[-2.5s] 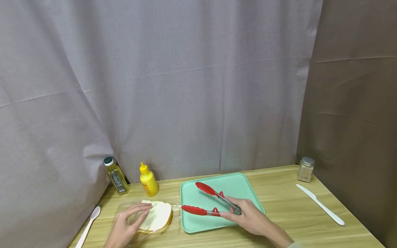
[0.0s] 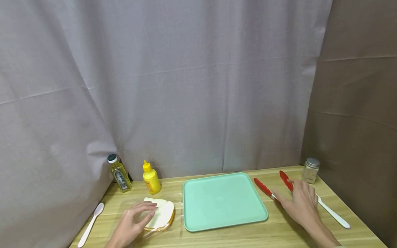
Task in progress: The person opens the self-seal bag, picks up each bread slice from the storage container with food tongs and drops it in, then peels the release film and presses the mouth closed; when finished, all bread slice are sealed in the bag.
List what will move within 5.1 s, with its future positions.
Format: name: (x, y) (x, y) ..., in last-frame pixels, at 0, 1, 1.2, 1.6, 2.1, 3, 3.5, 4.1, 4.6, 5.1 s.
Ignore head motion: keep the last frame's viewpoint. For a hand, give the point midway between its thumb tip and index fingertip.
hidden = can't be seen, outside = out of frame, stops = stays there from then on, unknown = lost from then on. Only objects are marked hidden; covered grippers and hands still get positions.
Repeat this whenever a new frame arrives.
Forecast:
left hand: (163, 210) (170, 198) (175, 190) (185, 191) (186, 196) (185, 194) (186, 192) (186, 195) stops
right hand: (285, 185) (202, 203) (196, 198) (188, 193) stops

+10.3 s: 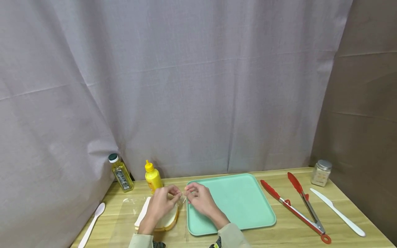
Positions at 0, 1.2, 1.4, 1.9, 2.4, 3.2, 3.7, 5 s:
thin clear release film strip: (185, 200) (187, 208) (188, 209) (190, 216) (193, 220) (203, 236) (214, 244) (233, 245)
right hand: (191, 190) (194, 202) (196, 205) (203, 221) (209, 224) (229, 245) outside (268, 243)

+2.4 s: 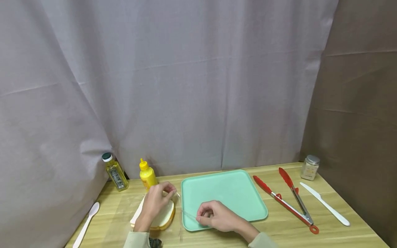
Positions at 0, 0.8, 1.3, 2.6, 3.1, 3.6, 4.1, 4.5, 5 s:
clear self-seal bag with bread slices: (156, 214) (156, 214) (157, 216) (155, 217) (155, 218) (155, 217) (155, 217) (159, 211) (174, 199)
thin clear release film strip: (188, 216) (199, 231) (208, 239) (227, 238) (226, 239) stops
left hand: (182, 191) (183, 190) (184, 192) (176, 187) (169, 183) (171, 187) (173, 191) (165, 179) (166, 169)
right hand: (204, 219) (224, 238) (238, 247) (260, 235) (213, 227) (185, 224) (184, 224) (191, 208) (207, 180)

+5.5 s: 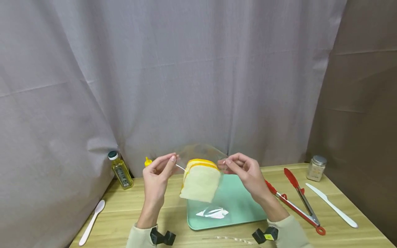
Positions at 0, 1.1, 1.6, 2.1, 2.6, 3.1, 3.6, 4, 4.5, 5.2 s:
clear self-seal bag with bread slices: (201, 182) (220, 186) (223, 191) (222, 192) (222, 191) (219, 192) (221, 195) (222, 188) (222, 191) (210, 194)
left hand: (182, 156) (194, 159) (196, 162) (196, 166) (195, 165) (198, 167) (197, 168) (200, 166) (202, 161) (199, 161)
right hand: (231, 162) (255, 156) (256, 157) (257, 159) (257, 159) (255, 161) (253, 165) (252, 160) (256, 155) (244, 169)

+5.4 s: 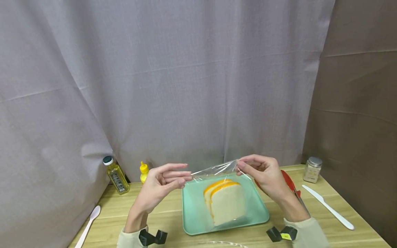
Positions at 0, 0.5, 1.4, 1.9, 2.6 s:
clear self-seal bag with bread slices: (225, 199) (226, 200) (168, 210) (153, 224) (145, 230)
left hand: (193, 173) (201, 179) (152, 178) (142, 190) (143, 202)
right hand: (244, 166) (244, 165) (198, 172) (182, 184) (177, 198)

